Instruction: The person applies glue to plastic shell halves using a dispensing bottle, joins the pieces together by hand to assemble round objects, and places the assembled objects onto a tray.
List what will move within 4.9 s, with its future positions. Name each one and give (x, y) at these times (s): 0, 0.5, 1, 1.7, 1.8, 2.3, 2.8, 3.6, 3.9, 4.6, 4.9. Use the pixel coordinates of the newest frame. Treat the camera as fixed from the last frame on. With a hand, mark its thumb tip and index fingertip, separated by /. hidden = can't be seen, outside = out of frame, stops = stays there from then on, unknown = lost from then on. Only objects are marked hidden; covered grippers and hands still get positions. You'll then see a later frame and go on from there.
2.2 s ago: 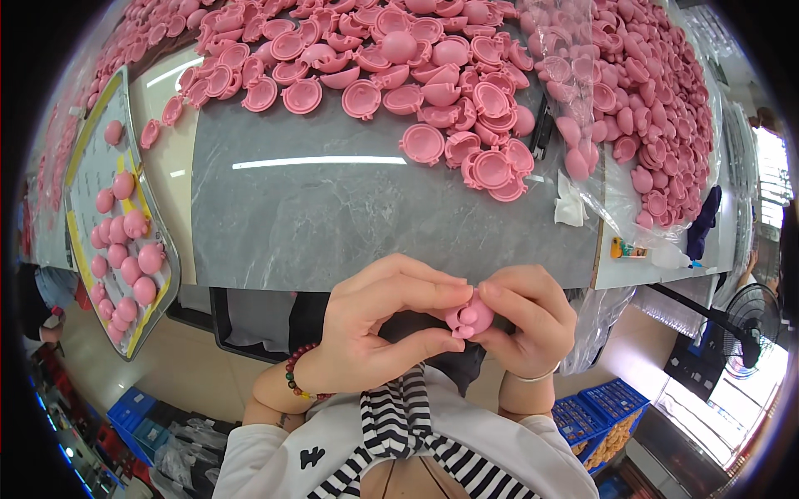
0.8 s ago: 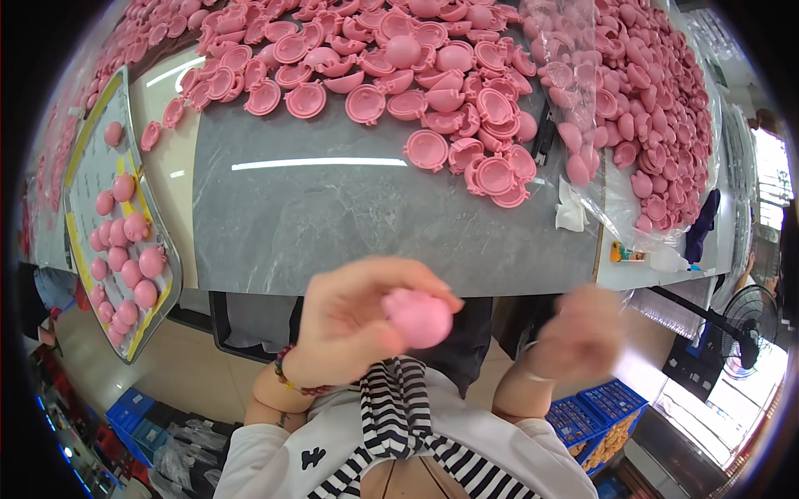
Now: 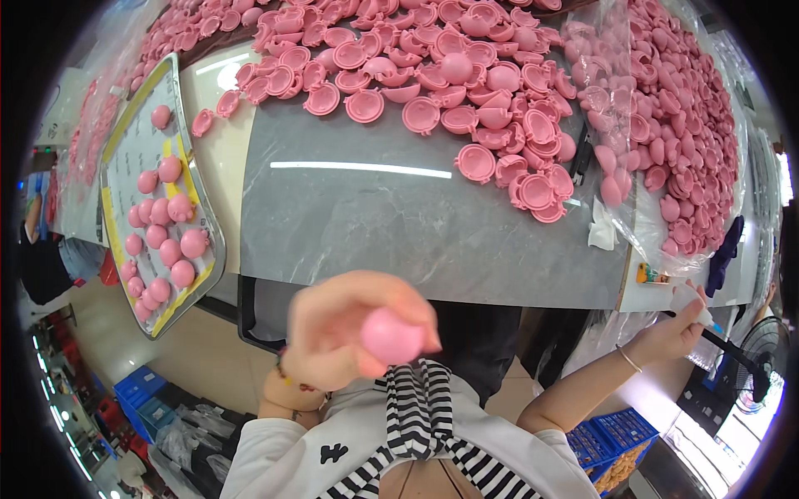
pink shell half: (322, 100) (322, 100) (469, 283) (489, 323) (482, 319) (485, 317) (484, 317) (478, 321) (473, 321) (480, 314) (480, 320)
glue bottle with blue nozzle: (690, 306) (671, 317) (615, 354) (619, 327) (626, 319) (569, 395) (567, 397) (573, 385) (577, 376) (655, 353) (692, 286)
left hand: (398, 379)/(409, 307) (339, 163)/(331, 113) (462, 313)/(470, 290) (465, 353)/(496, 283) (459, 353)/(486, 278) (466, 351)/(466, 278) (455, 356)/(475, 288) (454, 361)/(469, 295) (451, 355)/(466, 297) (455, 337)/(458, 269) (452, 357)/(468, 287)
right hand: (702, 300)/(700, 289) (672, 310)/(683, 285) (606, 387)/(579, 318) (620, 364)/(601, 273) (655, 349)/(631, 270) (534, 475)/(555, 361) (543, 472)/(554, 356) (543, 457)/(562, 340) (565, 444)/(566, 332) (649, 384)/(678, 325) (691, 286)/(705, 291)

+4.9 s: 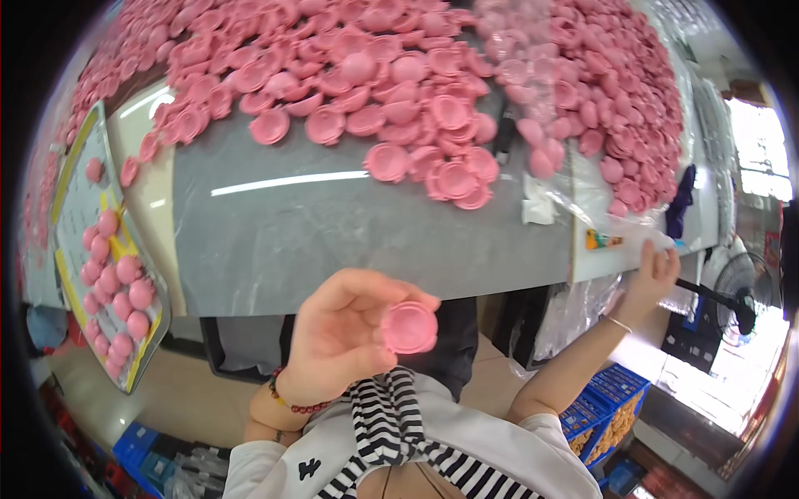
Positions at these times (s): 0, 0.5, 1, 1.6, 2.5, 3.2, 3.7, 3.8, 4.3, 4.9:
pink shell half: (408, 327) (428, 348) (430, 330) (452, 332) (376, 345) (351, 345) (393, 335) (391, 326) (406, 334) (420, 317)
pink domed shell half: (612, 170) (610, 169) (452, 333) (464, 326) (389, 353) (360, 347) (399, 339) (397, 330) (413, 338) (427, 321)
glue bottle with blue nozzle: (649, 242) (649, 242) (649, 242) (649, 242) (649, 242) (659, 262) (564, 257) (547, 253) (530, 295) (538, 358)
white tissue: (538, 202) (538, 202) (538, 202) (538, 202) (538, 202) (538, 202) (538, 202) (533, 201) (495, 238) (449, 291)
left hand: (395, 365)/(397, 293) (414, 380)/(414, 323) (431, 355)/(430, 302) (446, 354)/(445, 307) (344, 369)/(406, 322) (336, 384)/(385, 323) (401, 380)/(404, 314) (405, 369)/(398, 303) (433, 370)/(412, 315) (442, 333)/(422, 293)
right hand: (648, 242)/(665, 245) (614, 179)/(629, 161) (453, 338)/(462, 311) (448, 330)/(466, 312) (631, 288)/(656, 284) (658, 252)/(660, 243) (556, 255)/(561, 235) (528, 252)/(545, 233) (505, 293)/(520, 270) (542, 379)/(516, 329)

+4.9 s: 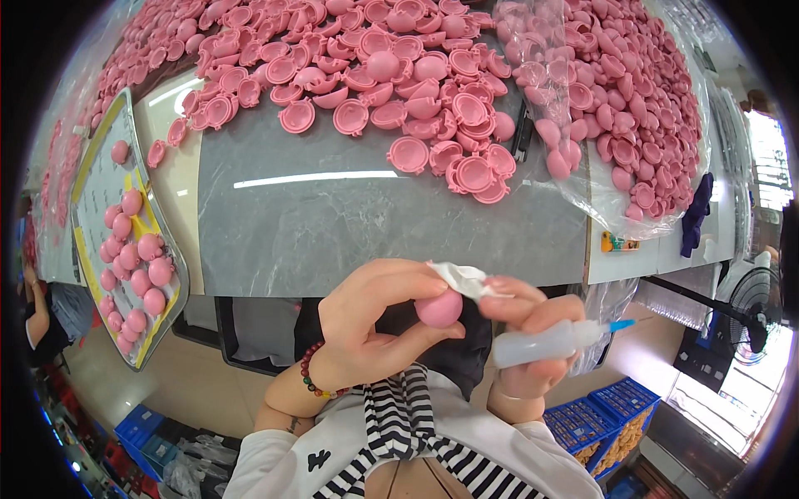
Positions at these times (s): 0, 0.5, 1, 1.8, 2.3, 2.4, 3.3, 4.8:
pink shell half: (434, 306) (430, 297) (387, 334) hidden hidden hidden hidden hidden
pink domed shell half: (441, 309) (436, 301) (395, 336) hidden hidden hidden hidden hidden
glue bottle with blue nozzle: (547, 343) (519, 317) (569, 208) (507, 298) (533, 290) (533, 291) stops
white tissue: (463, 278) (445, 261) (547, 189) (557, 197) stops
green and orange lighter: (619, 243) (619, 243) (619, 243) (619, 243) (675, 321) (627, 326) (552, 302) (557, 302)
left hand: (455, 324)/(438, 281) (446, 312)/(431, 274) (418, 375)/(412, 355) (485, 318)/(495, 256) (526, 298)/(524, 284) stops
right hand: (551, 371)/(527, 322) (522, 349)/(509, 295) (558, 204)/(571, 189) (559, 299)/(581, 260) (679, 321)/(675, 306) (637, 328)/(622, 318) (564, 298)/(545, 306) (566, 300)/(550, 308)

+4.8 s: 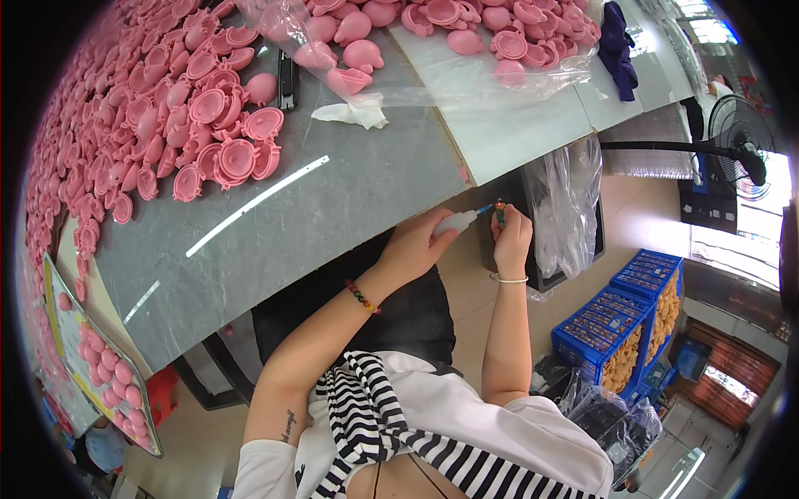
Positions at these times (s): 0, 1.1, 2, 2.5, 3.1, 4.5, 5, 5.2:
glue bottle with blue nozzle: (454, 223) (457, 223) (588, 206) (490, 137) (485, 141) (474, 148) (472, 149) (468, 151)
green and orange lighter: (501, 215) (506, 123) stops
pile of pink shell halves: (160, 131) (160, 131) (160, 131) (165, 130) (165, 134) (210, 139) (203, 138) (191, 150)
left hand: (454, 232)/(450, 217) (457, 230)/(449, 219) (98, 276)/(78, 246) (92, 194)/(72, 183) (101, 182)/(66, 157) (109, 130)/(94, 128) (167, 103)/(167, 68) (149, 131)/(148, 84)
right hand: (510, 207)/(497, 224) (515, 143)/(534, 114) (596, 213)/(583, 167) (495, 151)/(465, 98) (490, 154)/(459, 110) (478, 168)/(447, 118) (477, 167)/(449, 120) (473, 173)/(438, 119)

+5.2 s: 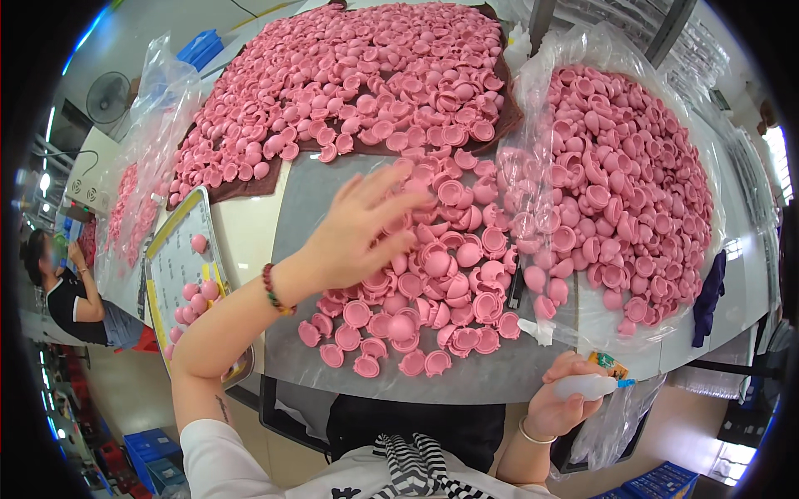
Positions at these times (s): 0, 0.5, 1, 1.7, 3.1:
glue bottle with blue nozzle: (584, 388) (583, 387) (591, 388) (589, 385) (493, 429)
metal tray with yellow liner: (192, 277) (192, 277) (191, 299) (256, 280) (256, 280)
left hand: (408, 237)/(423, 199) (385, 366)/(365, 263) (138, 318)/(129, 310) (249, 391)/(255, 394) (428, 425)/(423, 418)
right hand: (581, 401)/(580, 363) (579, 400)/(579, 363) (587, 403)/(588, 363) (584, 394)/(588, 356) (486, 450)/(469, 411)

